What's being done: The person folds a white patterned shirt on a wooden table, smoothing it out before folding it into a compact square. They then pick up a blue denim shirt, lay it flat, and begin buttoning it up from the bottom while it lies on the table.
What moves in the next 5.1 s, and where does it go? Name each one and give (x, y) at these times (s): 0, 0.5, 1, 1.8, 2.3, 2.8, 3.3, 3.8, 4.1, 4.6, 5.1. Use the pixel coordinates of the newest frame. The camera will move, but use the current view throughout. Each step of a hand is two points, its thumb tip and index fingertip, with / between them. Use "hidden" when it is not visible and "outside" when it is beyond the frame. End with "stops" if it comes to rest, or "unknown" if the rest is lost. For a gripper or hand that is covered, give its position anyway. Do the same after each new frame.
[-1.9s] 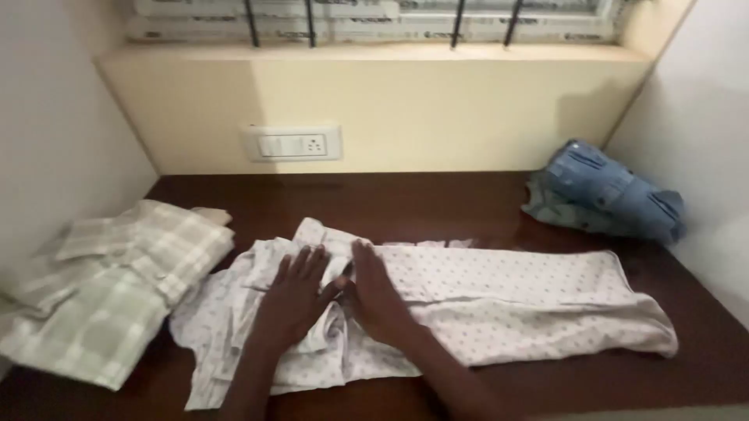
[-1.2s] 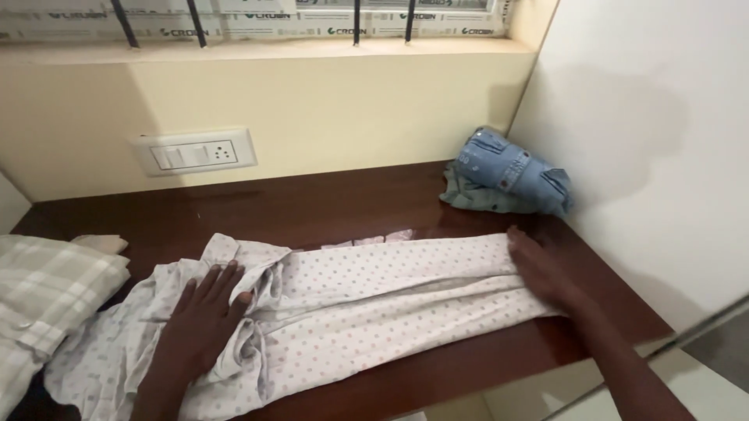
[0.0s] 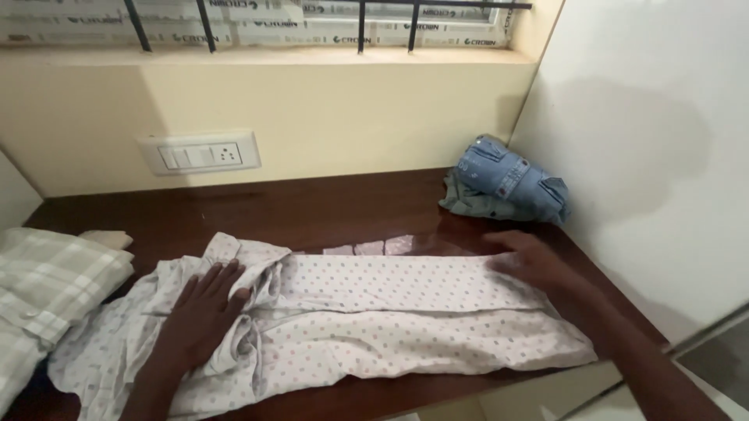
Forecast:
white dotted shirt: (322, 318) (298, 285) (313, 274) (309, 273) (322, 274) (342, 268) (355, 257) (350, 259) stops
left hand: (242, 296)/(238, 269) (226, 282)/(246, 253) (231, 268)/(243, 243) (212, 268)/(228, 247) (200, 271)/(222, 244) (263, 277)/(244, 247) (182, 253)/(174, 246) (206, 241)/(201, 244) (184, 242)/(184, 243) (172, 245)/(163, 245) (232, 264)/(224, 243)
right hand: (488, 266)/(486, 244) (442, 208)/(448, 205) (504, 264)/(521, 251) (418, 251)/(417, 228) (423, 222)/(429, 216) (253, 229)/(260, 218) (235, 225)/(242, 211) (256, 224)/(277, 220) (243, 236)/(266, 231) (246, 264)/(258, 256) (247, 264)/(246, 243)

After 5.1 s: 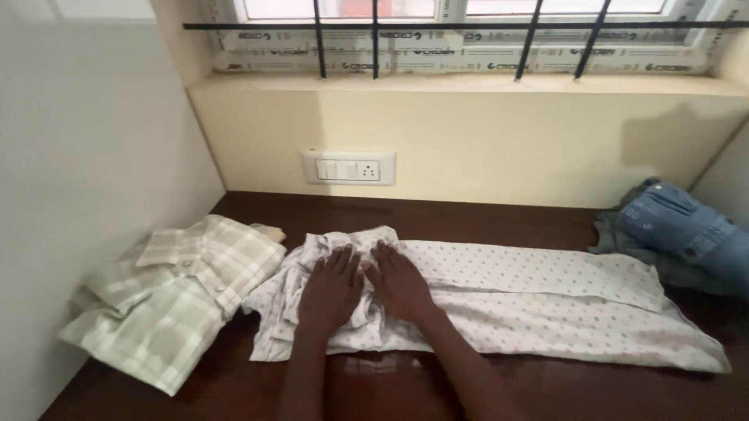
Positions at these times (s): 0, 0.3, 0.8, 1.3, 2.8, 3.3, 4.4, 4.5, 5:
white dotted shirt: (468, 297) (458, 299) (459, 297) (452, 289) (468, 281) (498, 275) (496, 279) (497, 280) (489, 274)
left hand: (358, 273)/(354, 252) (358, 276)/(354, 255) (359, 275)/(354, 254) (440, 290)/(434, 262) (318, 284)/(254, 283) (397, 268)/(382, 225) (372, 287)/(352, 256) (361, 270)/(339, 257) (361, 261)/(347, 264)
right hand: (370, 275)/(371, 255) (466, 270)/(467, 245) (578, 272)/(583, 252) (637, 267)/(652, 272) (343, 225)/(344, 221) (415, 225)/(374, 224) (396, 247)/(415, 235) (396, 243)/(426, 224) (360, 238)/(370, 228)

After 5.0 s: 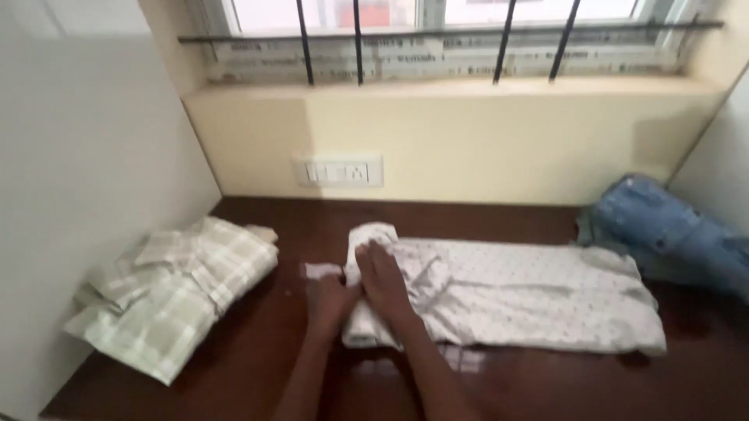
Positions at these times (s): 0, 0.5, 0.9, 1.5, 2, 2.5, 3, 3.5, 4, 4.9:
white dotted shirt: (497, 292) (489, 296) (490, 304) (474, 303) (505, 306) (496, 309) (498, 308) (496, 310) (489, 305) (538, 292)
left hand: (366, 281)/(351, 284) (355, 287)/(342, 285) (358, 293)/(347, 290) (344, 279)/(326, 272) (442, 294)/(426, 274) (409, 284)/(382, 287) (433, 296)/(407, 290) (435, 298)/(411, 285) (426, 293)/(401, 282) (515, 281)/(500, 255)
right hand: (363, 259)/(373, 247) (417, 280)/(422, 256) (580, 293)/(580, 275) (421, 263)/(412, 252) (445, 258)/(436, 268) (441, 279)/(477, 261) (440, 272)/(449, 258) (551, 294)/(570, 268) (592, 273)/(597, 262) (564, 282)/(542, 258)

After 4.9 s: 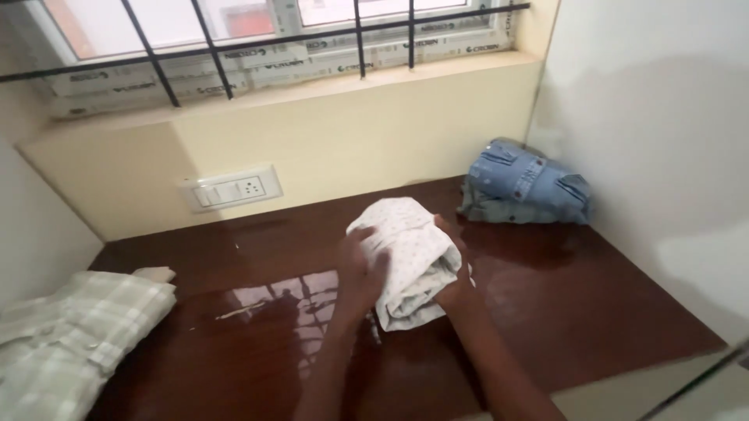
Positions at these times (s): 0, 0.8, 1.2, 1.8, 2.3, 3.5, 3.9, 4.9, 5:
white dotted shirt: (410, 260) (417, 267) (372, 288) (372, 294) (374, 278) (399, 216) (347, 291) (365, 293) (365, 294)
left hand: (391, 255)/(377, 234) (414, 275)/(390, 274) (347, 284)/(318, 258) (402, 317)/(378, 280) (364, 308)/(369, 273) (346, 271)/(357, 253) (298, 266)/(319, 255) (328, 272)/(329, 265) (331, 274)/(331, 268)
right hand: (421, 246)/(408, 228) (457, 241)/(455, 223) (393, 239)/(386, 231) (366, 247)/(361, 237) (378, 236)/(387, 221) (417, 237)/(424, 199) (369, 295)/(361, 268) (415, 228)/(408, 220) (402, 226)/(402, 217)

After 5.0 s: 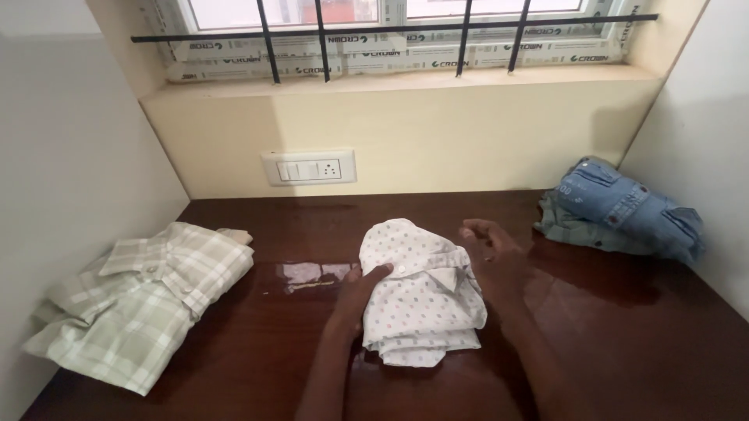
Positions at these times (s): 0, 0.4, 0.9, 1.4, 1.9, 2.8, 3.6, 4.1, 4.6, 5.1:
white dotted shirt: (419, 292) (422, 298) (422, 298) (422, 291) (420, 301) (295, 245) (43, 286) (76, 293) (92, 267) (75, 301)
blue denim shirt: (626, 205) (626, 205) (626, 205) (626, 205) (626, 205) (626, 205) (626, 205) (626, 205) (626, 205) (597, 195)
left hand: (389, 267)/(388, 261) (387, 270)/(388, 263) (388, 269)/(390, 261) (395, 264)/(392, 258) (407, 281)/(399, 271) (286, 261)/(284, 239) outside (98, 301)/(64, 277) (91, 286)/(59, 269) (386, 319)/(378, 298)
right hand: (468, 232)/(469, 223) (462, 275)/(451, 232) (465, 259)/(456, 235) (464, 209)/(458, 199) (436, 273)/(425, 242) (407, 250)/(397, 245) (130, 235)/(156, 207) (136, 267)/(129, 253) (353, 247)/(351, 235) (597, 229)/(635, 180)

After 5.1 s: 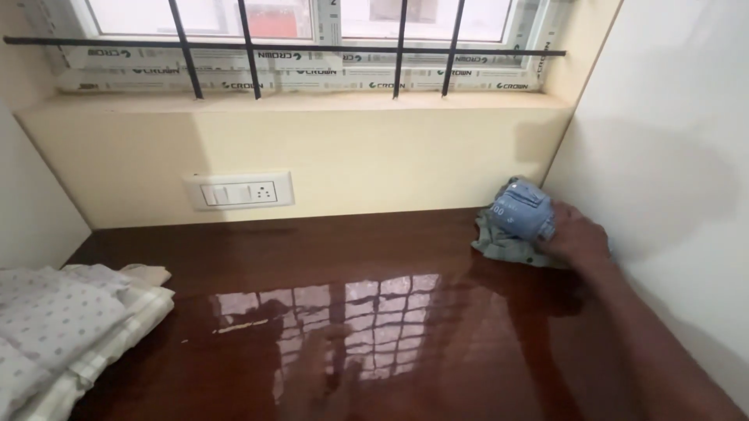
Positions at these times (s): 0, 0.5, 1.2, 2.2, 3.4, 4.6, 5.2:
blue denim shirt: (532, 214) (496, 165) (322, 304) (435, 270) (443, 322) (448, 330) (430, 317)
left hand: (357, 348)/(347, 327) (376, 312)/(374, 320) (266, 283)/(305, 267) (360, 301)/(330, 276) (276, 276)/(281, 265) (308, 200)/(303, 210) (314, 216)/(314, 222)
right hand: (535, 244)/(561, 200) (518, 156)/(527, 129) (342, 340)/(360, 276) (523, 214)/(489, 206) (294, 261)/(313, 244) (321, 202)/(330, 199) (398, 164)/(387, 172)

